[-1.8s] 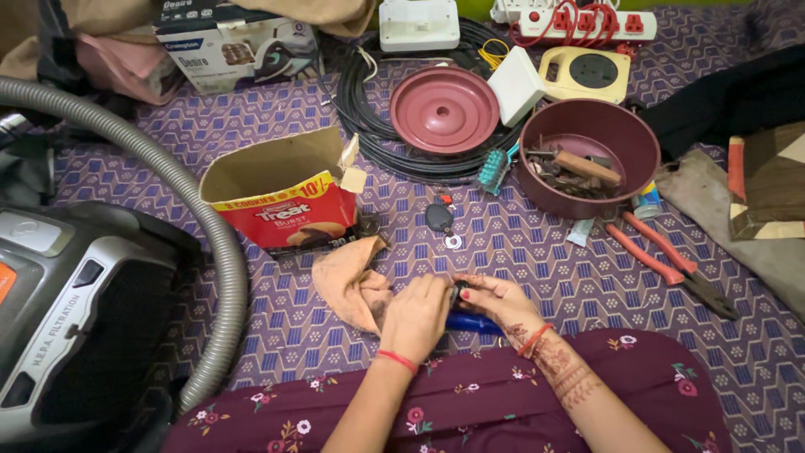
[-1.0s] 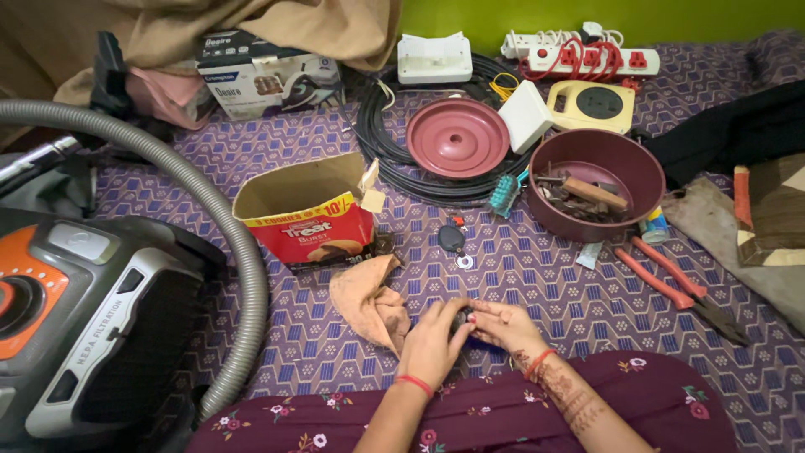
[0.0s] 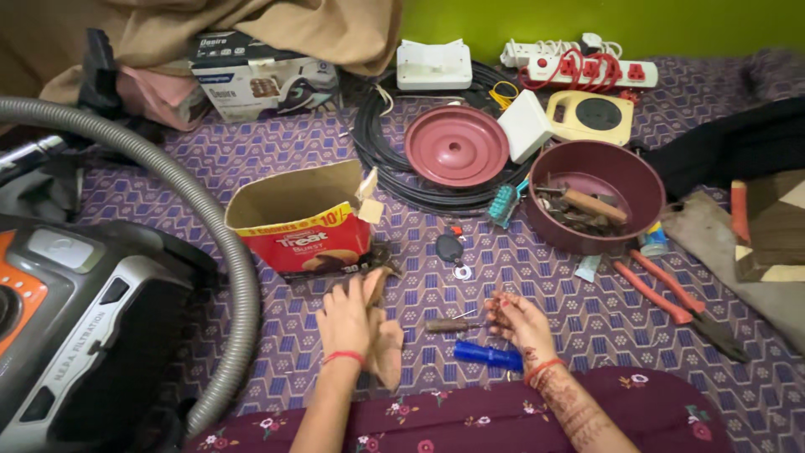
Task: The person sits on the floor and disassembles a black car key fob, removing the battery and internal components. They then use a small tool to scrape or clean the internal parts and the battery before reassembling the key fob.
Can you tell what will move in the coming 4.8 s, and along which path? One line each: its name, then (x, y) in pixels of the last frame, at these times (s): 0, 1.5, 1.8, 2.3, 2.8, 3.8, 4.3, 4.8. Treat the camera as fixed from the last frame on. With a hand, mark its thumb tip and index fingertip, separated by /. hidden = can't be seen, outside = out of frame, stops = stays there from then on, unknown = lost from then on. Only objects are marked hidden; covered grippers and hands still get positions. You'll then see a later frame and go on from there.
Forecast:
red cardboard cookie box: (303, 223) (303, 223) (303, 223) (303, 223) (320, 220) (320, 263) (319, 232) (299, 222)
peach cloth rag: (379, 330) (378, 332) (372, 329) (368, 327) (357, 317) stops
left hand: (373, 296)/(358, 275) (345, 279)/(348, 266) (342, 276)/(347, 263) (351, 291)/(340, 269) (307, 224)/(302, 213) (295, 248)/(300, 247) (287, 233)/(286, 229) (451, 283)/(446, 267)
right hand: (506, 304)/(497, 298) (382, 311)/(378, 288) (378, 298)/(376, 283) (437, 261)/(438, 251) (434, 265)/(438, 260) (371, 287)/(357, 263) (379, 263)/(365, 226) (511, 259)/(502, 254)

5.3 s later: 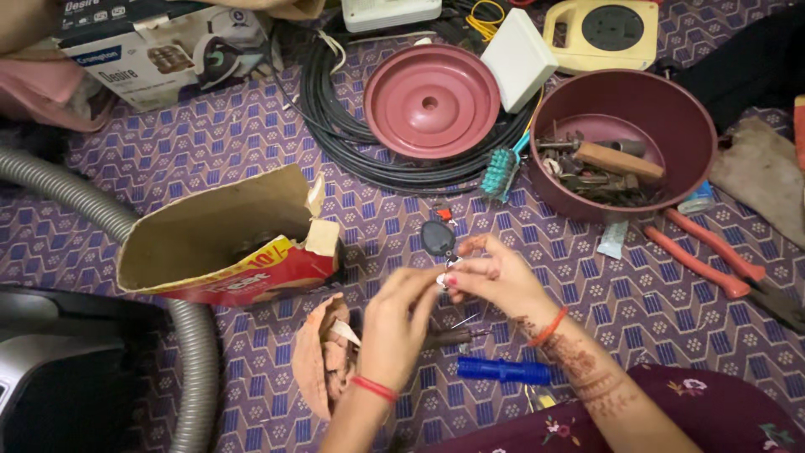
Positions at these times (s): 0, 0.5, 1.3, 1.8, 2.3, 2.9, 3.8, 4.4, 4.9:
red cardboard cookie box: (233, 242) (233, 242) (233, 242) (241, 260) (259, 293) (238, 307) (223, 316) (203, 250) (203, 250)
black knob lock with metal latch: hidden hidden hidden hidden hidden hidden hidden (417, 258) (426, 244)
small silver lock cylinder: (447, 281) (437, 283) (451, 268) (453, 259) (428, 235) (204, 314) hidden hidden hidden
left hand: (431, 287)/(436, 268) (386, 276)/(390, 279) (358, 274)/(364, 279) (209, 315)/(206, 310) (240, 362)/(232, 360) (225, 394)/(211, 381) (103, 394)/(105, 385) (335, 277)/(318, 266) (412, 251)/(408, 230)
right hand: (460, 275)/(459, 253) (497, 236)/(494, 231) (472, 279)/(473, 251) (478, 253)/(458, 256) (460, 240)/(453, 219) (262, 310)/(255, 293) (197, 348)/(180, 334) (426, 277)/(421, 238) (431, 268)/(411, 235)

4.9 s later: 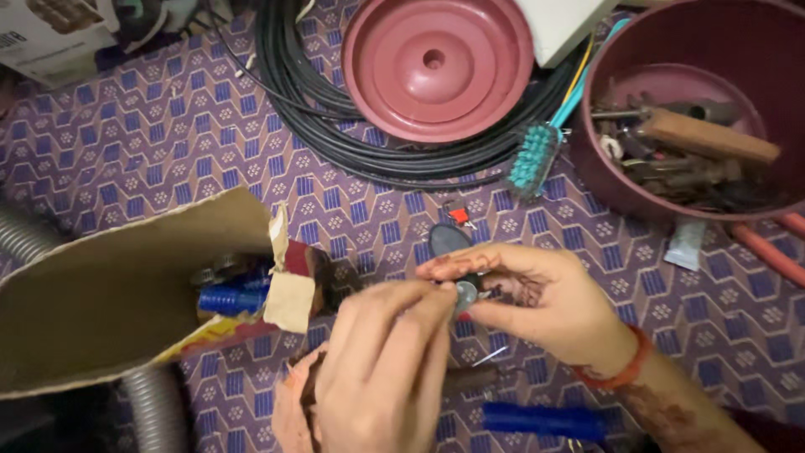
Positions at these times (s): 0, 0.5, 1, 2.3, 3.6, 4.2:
black knob lock with metal latch: (465, 291) (459, 284) (461, 284) (480, 298) (489, 306) (484, 308)
left hand: (448, 312)/(442, 290) (448, 305)/(440, 290) (446, 308)/(440, 287) (467, 317)/(458, 280) (468, 318)/(459, 304) (461, 316)/(449, 316)
right hand: (469, 313)/(441, 269) (466, 307)/(459, 266) (464, 312)/(466, 265) (501, 270)/(454, 273) (501, 260)/(474, 295) (490, 268)/(477, 295)

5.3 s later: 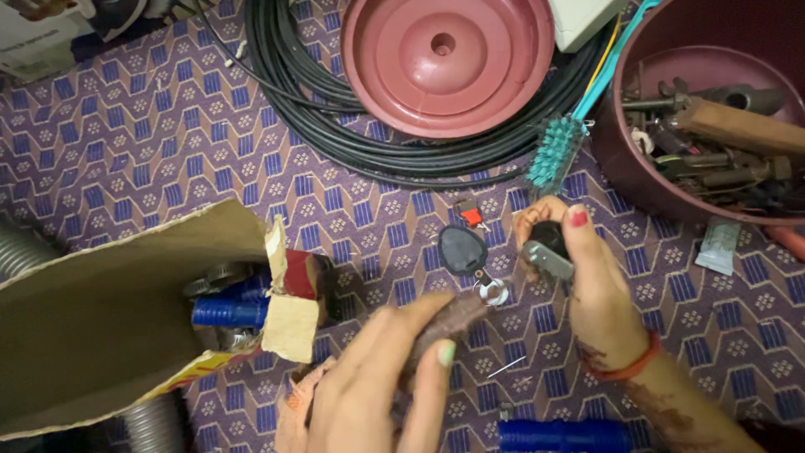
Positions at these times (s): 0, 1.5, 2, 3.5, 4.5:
black knob lock with metal latch: (548, 249) (536, 263) (539, 267) (533, 276) (518, 291)
brown-handled screwdriver: (450, 322) (440, 335) (440, 320) (438, 334) (436, 347)
left hand: (443, 356)/(440, 311) (436, 343)/(441, 318) (447, 342)/(438, 296) (469, 347)/(432, 298) (459, 352)/(450, 320)
right hand: (583, 206)/(524, 244) (568, 222)/(514, 255) (569, 229)/(522, 257) (558, 241)/(516, 266) (537, 257)/(504, 276)

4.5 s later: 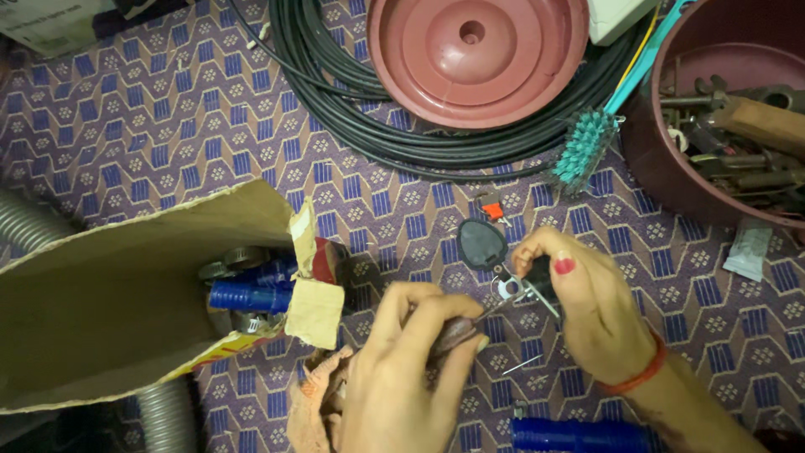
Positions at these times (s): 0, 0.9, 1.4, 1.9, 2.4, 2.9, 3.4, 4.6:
black knob lock with metal latch: (541, 281) (544, 266) (546, 264) (550, 261) (556, 256) stops
brown-handled screwdriver: (455, 333) (447, 324) (432, 308) (450, 306) (465, 306) (468, 310) (452, 297) (450, 292)
left hand: (478, 340)/(469, 307) (476, 331)/(461, 294) (459, 304)/(432, 248) (463, 320)/(442, 277) (455, 312)/(441, 281) (479, 332)/(473, 293) (459, 310)/(444, 271) (446, 315)/(448, 269)
right hand: (564, 246)/(525, 266) (564, 233)/(524, 254) (571, 229)/(526, 256) (577, 224)/(533, 250) (583, 219)/(534, 247) (589, 213)/(538, 244) stops

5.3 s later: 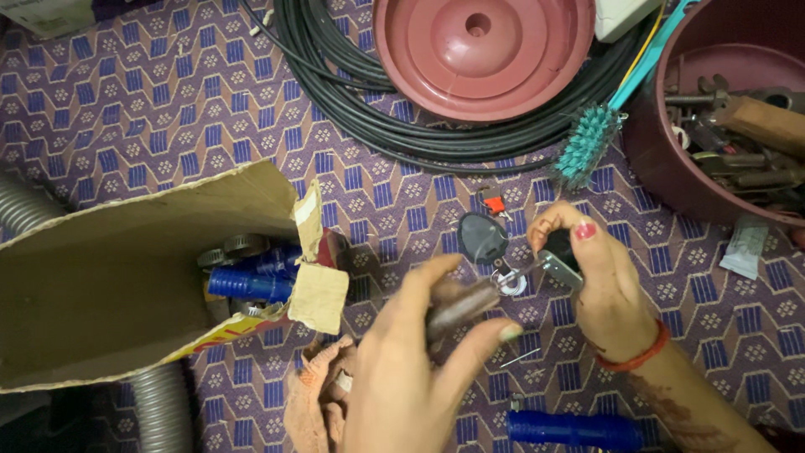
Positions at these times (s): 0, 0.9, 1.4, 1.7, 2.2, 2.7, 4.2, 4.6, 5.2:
black knob lock with metal latch: (561, 257) (548, 268) (546, 266) (557, 247) (568, 248) (571, 249) (551, 259) (550, 258) (564, 248)
brown-handled screwdriver: (463, 307) (465, 313) (446, 313) (486, 286) (493, 309) (493, 310) (491, 303) (468, 310) (462, 329)
left hand: (493, 317)/(456, 264) (469, 311)/(453, 301) (472, 317)/(470, 292) (487, 303)/(477, 254) (479, 303)/(475, 307) (476, 300)/(483, 329) (502, 319)/(483, 296) (481, 315)/(492, 292) (498, 300)/(491, 303)
right hand: (587, 220)/(537, 249) (570, 231)/(532, 256) (568, 229)/(527, 256) (586, 209)/(537, 237) (590, 214)/(547, 237) (596, 216)/(549, 240) (560, 222)/(531, 253) (559, 219)/(528, 251) (584, 215)/(548, 238)

